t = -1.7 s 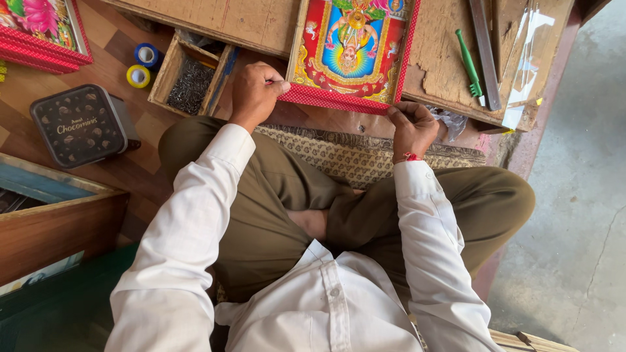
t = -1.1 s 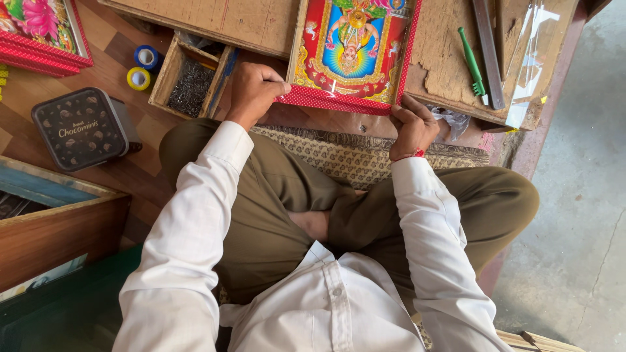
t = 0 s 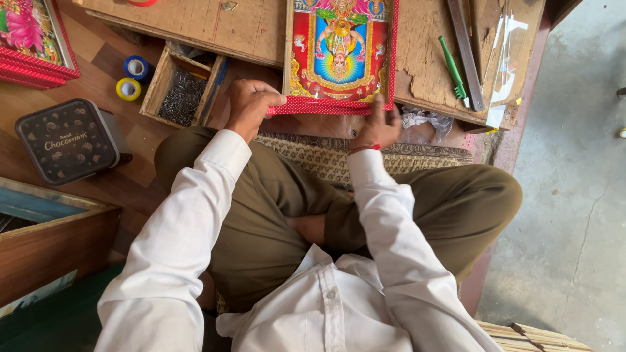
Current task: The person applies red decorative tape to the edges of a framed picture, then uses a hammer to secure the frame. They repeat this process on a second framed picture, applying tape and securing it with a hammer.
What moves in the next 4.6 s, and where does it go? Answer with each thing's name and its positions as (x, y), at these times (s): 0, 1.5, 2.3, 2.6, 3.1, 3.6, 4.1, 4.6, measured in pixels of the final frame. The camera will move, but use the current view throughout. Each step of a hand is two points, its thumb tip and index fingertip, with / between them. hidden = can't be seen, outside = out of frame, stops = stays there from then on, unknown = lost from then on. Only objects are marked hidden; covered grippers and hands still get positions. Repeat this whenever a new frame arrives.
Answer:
framed deity picture with red dotted tape edging: (340, 44) (355, 71) (353, 117) (359, 118) (360, 120) (366, 111) (365, 112) (370, 105)
left hand: (282, 98)/(282, 98) (321, 96)/(301, 84) (402, 109)/(397, 94) (380, 92)/(383, 103) (391, 98)/(380, 101) (392, 89)/(379, 95) (348, 97)/(336, 89) (358, 79)/(348, 93)
right hand: (381, 92)/(389, 95) (438, 130)/(441, 111) (410, 115)/(403, 110) (403, 128)/(404, 111) (418, 105)/(421, 111) (401, 118)/(409, 103) (397, 111)/(397, 100) (366, 118)/(361, 101)

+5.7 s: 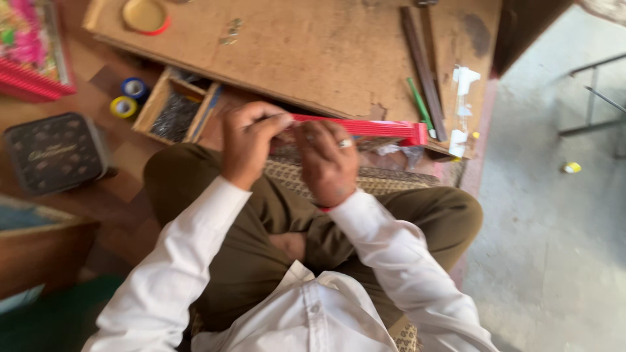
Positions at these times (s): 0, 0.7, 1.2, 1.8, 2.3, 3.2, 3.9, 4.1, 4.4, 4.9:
framed deity picture with red dotted tape edging: (337, 135) (329, 136) (331, 126) (340, 124) (339, 134) (338, 142) stops
strip of clear tape: hidden hidden (459, 112) (489, 57) (369, 93) (366, 100) (466, 86) hidden hidden hidden
left hand: (286, 114)/(290, 119) (274, 112)/(275, 112) (272, 98)/(275, 96) (285, 101)/(287, 105) (285, 111)/(286, 117) (287, 123)/(290, 129) (287, 138)/(288, 139) (289, 134)/(288, 138) (288, 125)/(288, 129) (295, 124)/(296, 128)
right hand: (311, 146)/(301, 126) (412, 136)/(420, 121) (449, 132)/(467, 135) (461, 120)/(482, 95) (371, 152)/(388, 115) (357, 157)/(379, 119) (462, 99)/(491, 67) (472, 106)/(487, 86) (466, 96)/(481, 87) (322, 126)/(332, 129)

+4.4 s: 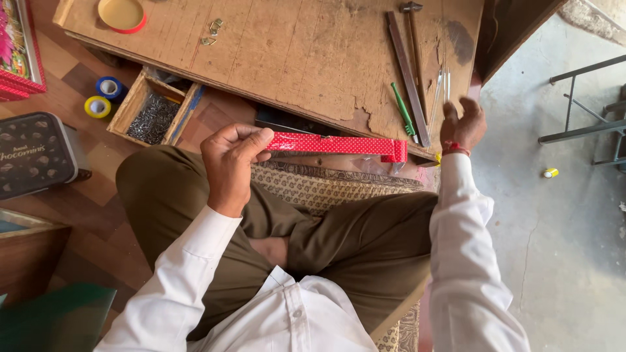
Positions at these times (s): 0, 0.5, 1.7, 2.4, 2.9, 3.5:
left hand: (265, 129)/(266, 133) (272, 128)/(273, 132) (283, 148)/(283, 119) (352, 131)/(333, 136) (349, 124)/(336, 125) (309, 128)/(319, 119)
right hand: (446, 101)/(460, 93) (300, 130)/(311, 133) (297, 149)/(296, 114) (375, 130)/(376, 136) (355, 154)/(375, 135) (331, 143)/(331, 124)

